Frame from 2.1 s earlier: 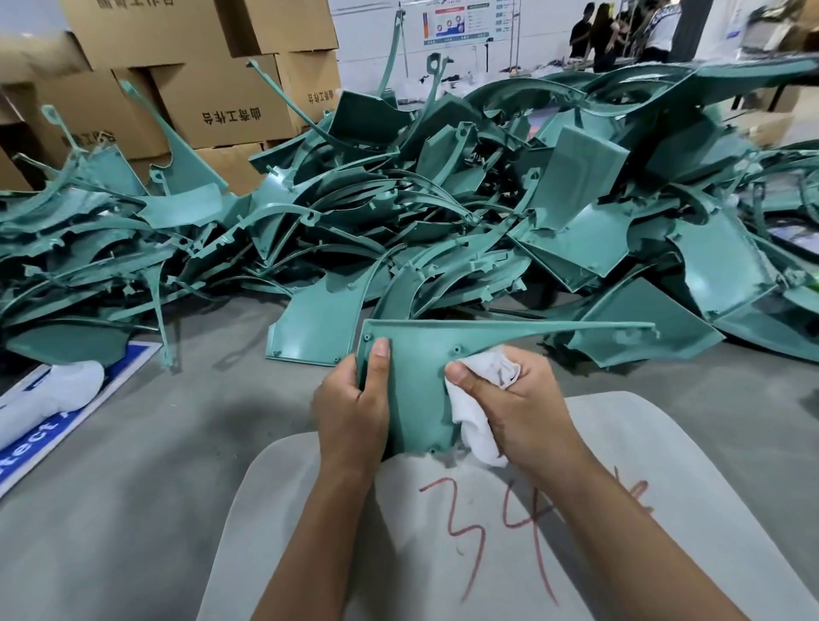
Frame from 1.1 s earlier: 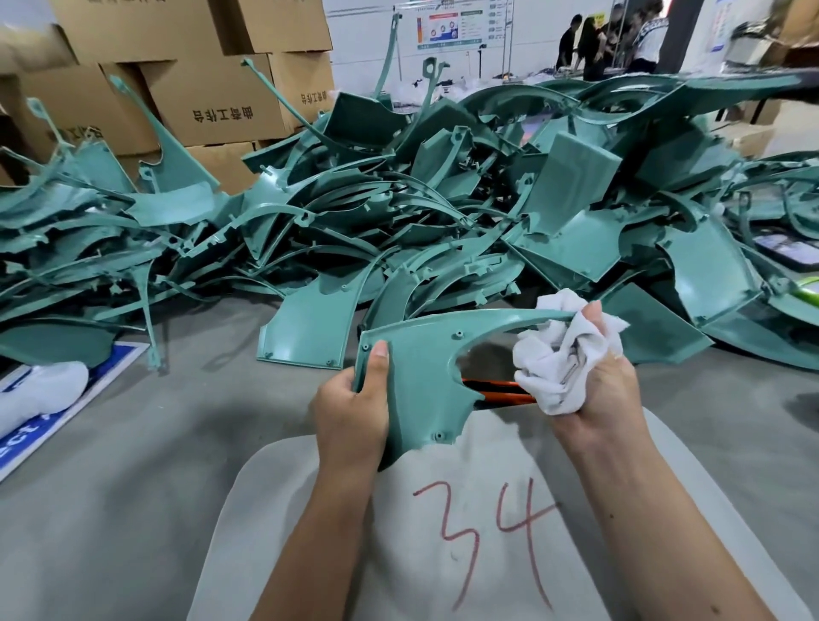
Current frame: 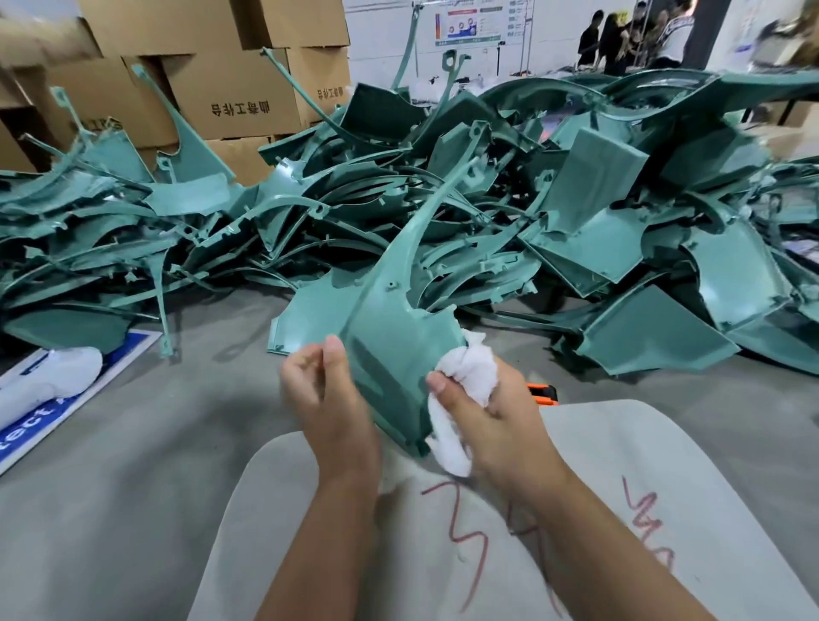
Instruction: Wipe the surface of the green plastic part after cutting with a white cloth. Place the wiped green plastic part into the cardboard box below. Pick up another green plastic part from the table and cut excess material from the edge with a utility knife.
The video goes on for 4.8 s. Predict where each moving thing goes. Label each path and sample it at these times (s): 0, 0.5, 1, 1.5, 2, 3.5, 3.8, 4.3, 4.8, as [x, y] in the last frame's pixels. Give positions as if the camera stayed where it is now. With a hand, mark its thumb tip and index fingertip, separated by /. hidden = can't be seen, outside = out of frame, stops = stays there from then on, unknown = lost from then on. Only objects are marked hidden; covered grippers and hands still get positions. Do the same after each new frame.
green plastic part with long arm: [394, 352] [430, 390] [344, 400] outside hidden hidden hidden hidden hidden
white cloth: [463, 391] [506, 382] [590, 398] hidden hidden [603, 408] stops
orange utility knife: [541, 394] [541, 394] [541, 394] [541, 394] [541, 394] [541, 394] [541, 394] [541, 394] [433, 385]
white mat marked 34: [493, 528] [493, 528] [493, 528] [493, 528] hidden [472, 603] [488, 575] [484, 551] [477, 529]
left hand: [326, 338]/[327, 341] [387, 339]/[375, 383] [260, 375]/[272, 424] outside unknown
right hand: [431, 377]/[435, 391] [475, 360]/[489, 410] [560, 397]/[601, 379] [54, 559]/[151, 490] outside [417, 500]/[428, 474] [421, 473]/[429, 439] [406, 409]/[435, 411] [425, 367]/[444, 349]

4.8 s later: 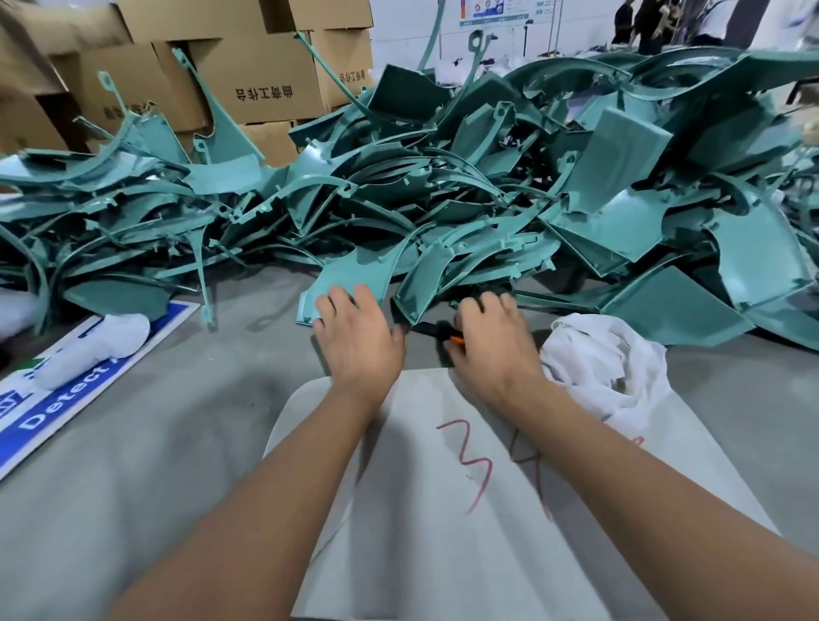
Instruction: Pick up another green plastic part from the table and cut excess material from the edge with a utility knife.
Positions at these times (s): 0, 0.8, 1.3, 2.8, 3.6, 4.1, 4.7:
orange utility knife: [454, 338] [452, 324] [488, 308] [523, 280] [534, 321] [417, 362] [480, 312]
green plastic part with long arm: [352, 278] [371, 284] [386, 307] [388, 333] [400, 306] [352, 302] [363, 298]
left hand: [397, 326]/[366, 313] [361, 278]/[331, 288] [365, 315]/[359, 326] [357, 326]/[350, 313] [394, 320]/[397, 303] [355, 306]/[355, 302] [363, 310]/[357, 296]
right hand: [444, 339]/[463, 323] [440, 323]/[433, 304] [476, 316]/[470, 334] [515, 279]/[521, 322] [513, 272]/[508, 278] [406, 366]/[424, 364] [467, 310]/[489, 341]

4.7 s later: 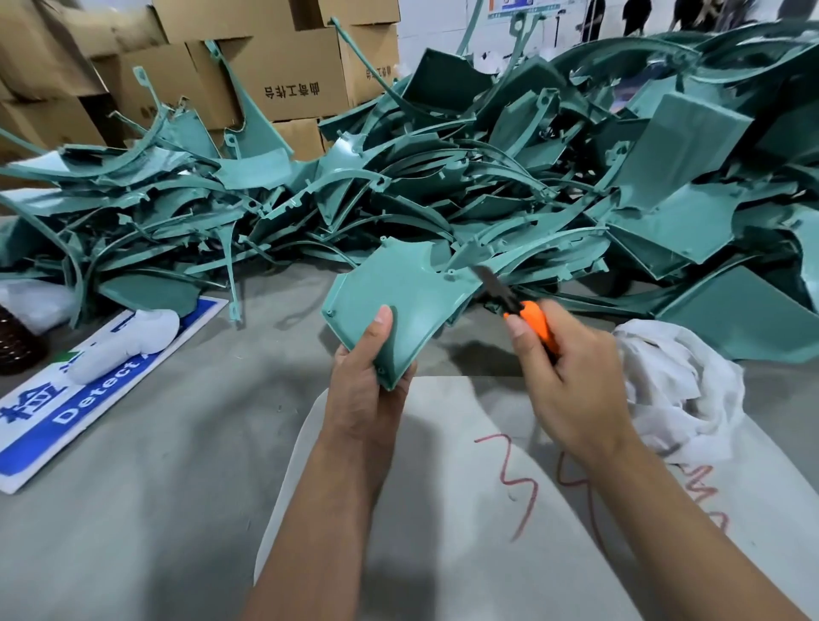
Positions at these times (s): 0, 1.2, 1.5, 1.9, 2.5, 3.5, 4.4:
orange utility knife: [527, 318] [525, 320] [501, 338] [502, 337] [496, 338] [573, 302] [528, 354]
green plastic part with long arm: [399, 300] [388, 294] [394, 302] [412, 306] [410, 305] [395, 310] [464, 356]
left hand: [399, 312]/[392, 297] [389, 310]/[384, 283] [399, 310]/[394, 290] [410, 315]/[403, 296] [407, 315]/[404, 302] [393, 316]/[382, 300] [446, 353]/[463, 345]
right hand: [514, 315]/[539, 350] [516, 320]/[538, 348] [488, 338]/[494, 338] [488, 334]/[490, 332] [484, 337]/[490, 338] [562, 297]/[578, 334] [531, 304]/[498, 368]

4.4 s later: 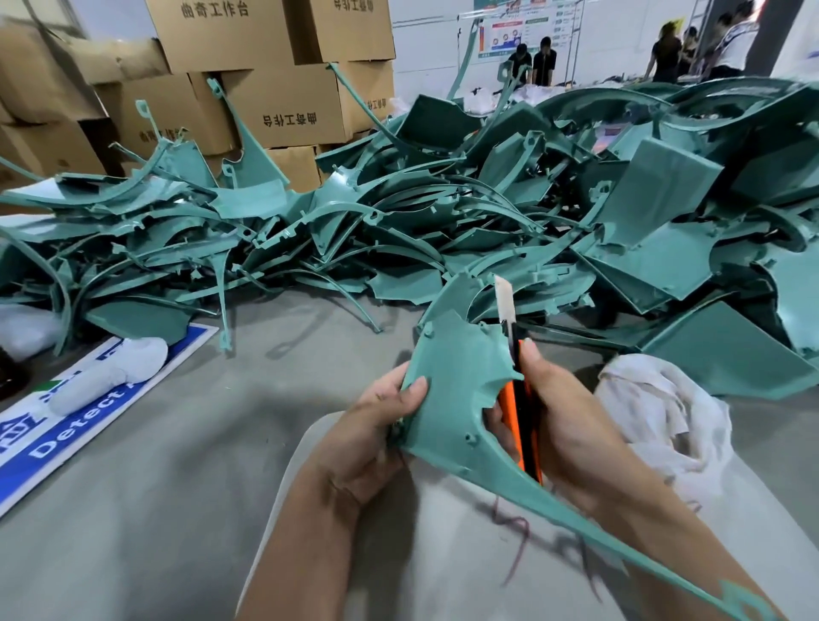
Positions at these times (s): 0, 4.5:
orange utility knife: [517, 391] [559, 421]
green plastic part with long arm: [454, 391] [375, 391]
left hand: [436, 387]/[454, 378] [364, 351]/[374, 382]
right hand: [519, 341]/[487, 403] [538, 354]/[525, 433]

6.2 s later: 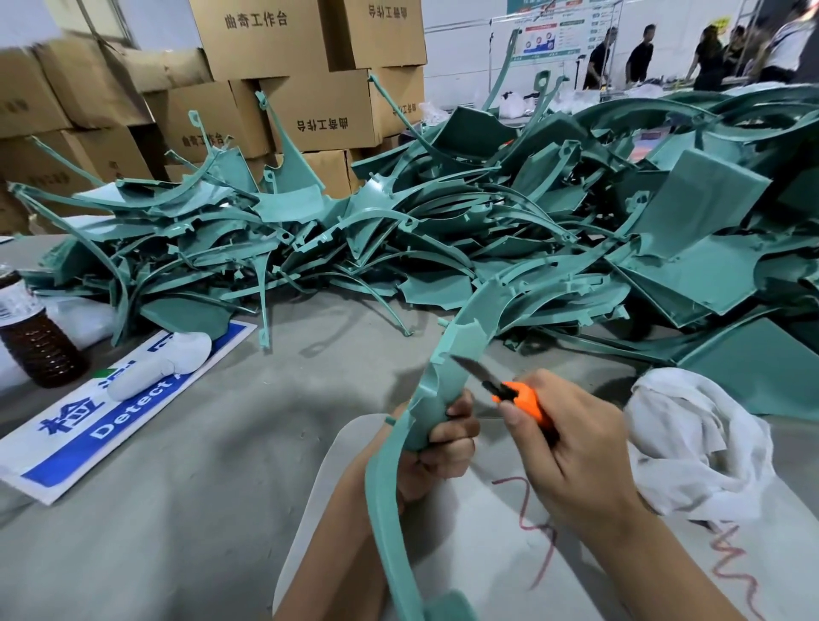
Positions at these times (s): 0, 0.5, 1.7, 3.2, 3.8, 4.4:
orange utility knife: [518, 398] [497, 398] [563, 373] [528, 377] [564, 359] [551, 365]
green plastic part with long arm: [435, 391] hidden [471, 397] [436, 361] [436, 355] [414, 353]
right hand: [509, 391]/[520, 413] [490, 391]/[504, 402] [515, 366]/[524, 366] [520, 380]/[539, 411] [560, 353]/[569, 401] [547, 363]/[566, 407]

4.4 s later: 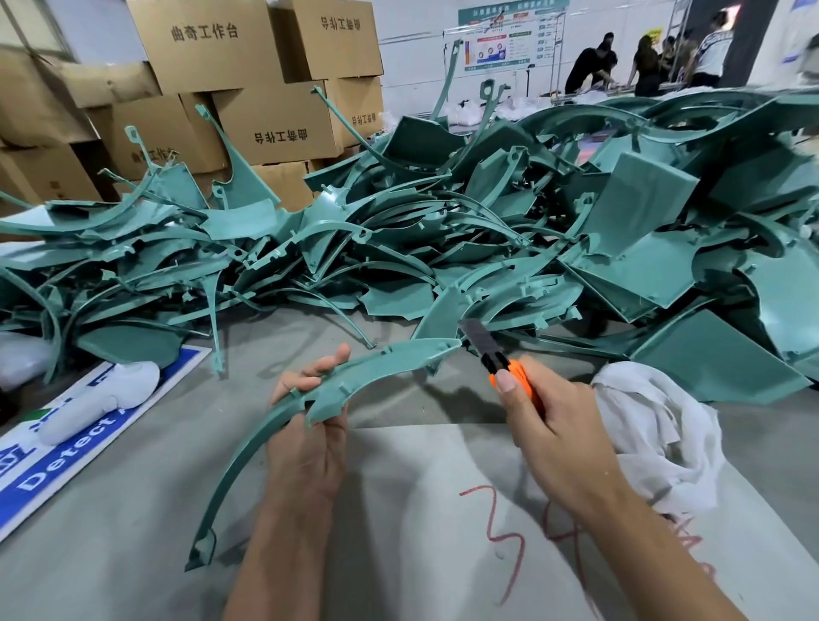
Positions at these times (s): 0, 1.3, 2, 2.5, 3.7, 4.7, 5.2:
orange utility knife: [507, 371] [525, 365] [517, 362] [525, 361] [499, 408] [505, 392] [509, 393]
green plastic part with long arm: [371, 369] [385, 361] [426, 363] [443, 365] [413, 373] [401, 358] [423, 402]
left hand: [332, 370]/[317, 384] [369, 392]/[354, 368] [397, 380]/[393, 344] [407, 383]/[408, 356] [379, 376]/[365, 364] [361, 365]/[364, 364] [369, 363]/[360, 408]
right hand: [502, 370]/[524, 412] [518, 365]/[529, 401] [509, 369]/[504, 385] [519, 367]/[513, 390] [465, 419]/[463, 382] [473, 391]/[488, 429] [507, 376]/[526, 422]

